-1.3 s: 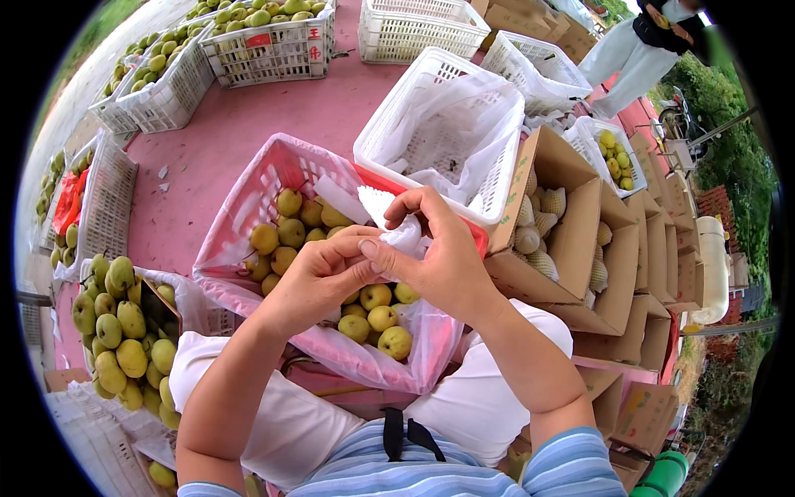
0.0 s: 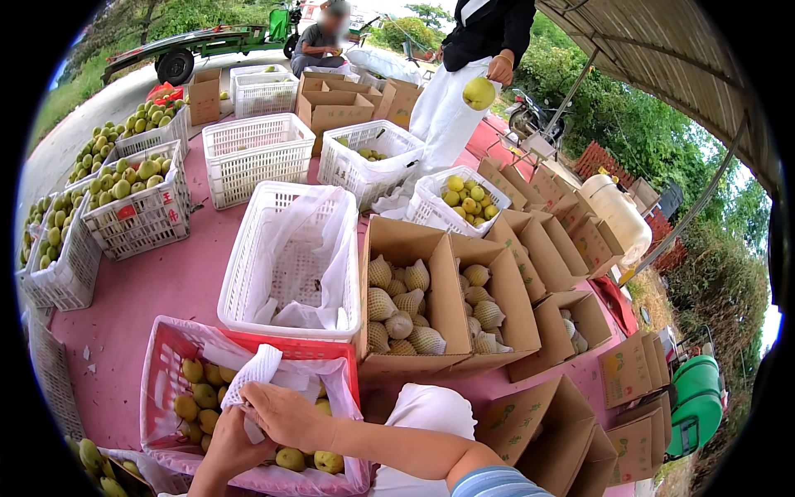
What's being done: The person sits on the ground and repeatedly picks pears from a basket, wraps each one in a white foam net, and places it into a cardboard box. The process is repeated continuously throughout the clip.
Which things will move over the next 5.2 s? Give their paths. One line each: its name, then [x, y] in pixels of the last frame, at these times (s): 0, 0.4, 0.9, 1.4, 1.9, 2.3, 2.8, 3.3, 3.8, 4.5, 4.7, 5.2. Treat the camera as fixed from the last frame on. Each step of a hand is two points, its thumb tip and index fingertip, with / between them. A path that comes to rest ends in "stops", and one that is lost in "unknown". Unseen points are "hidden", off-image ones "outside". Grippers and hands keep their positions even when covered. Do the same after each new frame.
large yellow-green pear: [478, 93] [478, 93] [478, 99] [399, 184] [221, 414] [192, 441] [205, 453] [201, 422] [224, 463] [229, 469] [227, 445] [205, 402]
white foam net sleeve: [252, 378] [242, 368] [233, 372] [230, 360] [223, 386] [205, 389] [221, 384] [272, 373] [284, 416] [283, 414] [277, 386] [220, 365]
left hand: [272, 437]/[261, 409] [231, 384]/[239, 365] [227, 393]/[233, 383] [231, 376]/[241, 373] [186, 369]/[231, 355] [146, 372]/[215, 355] [248, 438]/[259, 387] [176, 389]/[220, 363] [174, 444]/[240, 412] [212, 445]/[266, 398] [227, 417]/[248, 377] [193, 387]/[207, 361]
right hand: [250, 409]/[252, 399] [342, 279]/[349, 270] [487, 95]/[490, 103] [442, 180]/[382, 188] [271, 408]/[277, 332] [272, 426]/[251, 344] [273, 408]/[261, 363] [271, 327]/[259, 335] [249, 392]/[225, 410] [291, 420]/[265, 413] [286, 411]/[278, 381] [261, 466]/[239, 436]

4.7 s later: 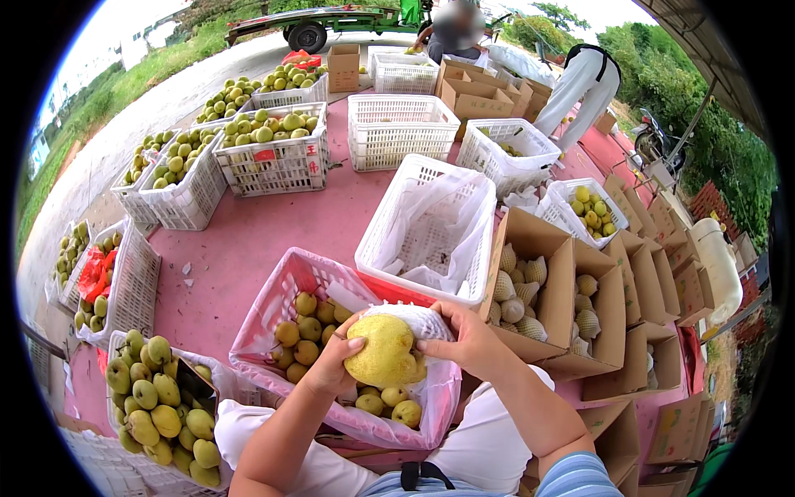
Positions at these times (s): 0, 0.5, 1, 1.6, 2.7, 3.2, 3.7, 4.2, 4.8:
large yellow-green pear: [383, 350] [359, 317] [359, 320] [340, 306] [351, 308] [344, 318] [331, 318] [350, 321] [367, 327]
white foam net sleeve: [416, 323] [362, 296] [359, 285] [348, 276] [327, 310] [325, 320] [338, 327] [363, 330] [363, 324]
left hand: [361, 340]/[385, 312] [330, 308]/[348, 291] [360, 354]/[332, 278] [314, 338]/[308, 272] [366, 348]/[331, 267] [363, 348]/[333, 300] [273, 292]/[332, 266] [310, 312]/[345, 282] [354, 310]/[372, 278]
right hand: [419, 345]/[417, 320] [375, 390]/[380, 352] [370, 332]/[379, 275] [332, 331]/[369, 253] [348, 313]/[354, 267] [352, 316]/[355, 275] [321, 382]/[353, 254] [335, 357]/[372, 270] [368, 342]/[361, 281]

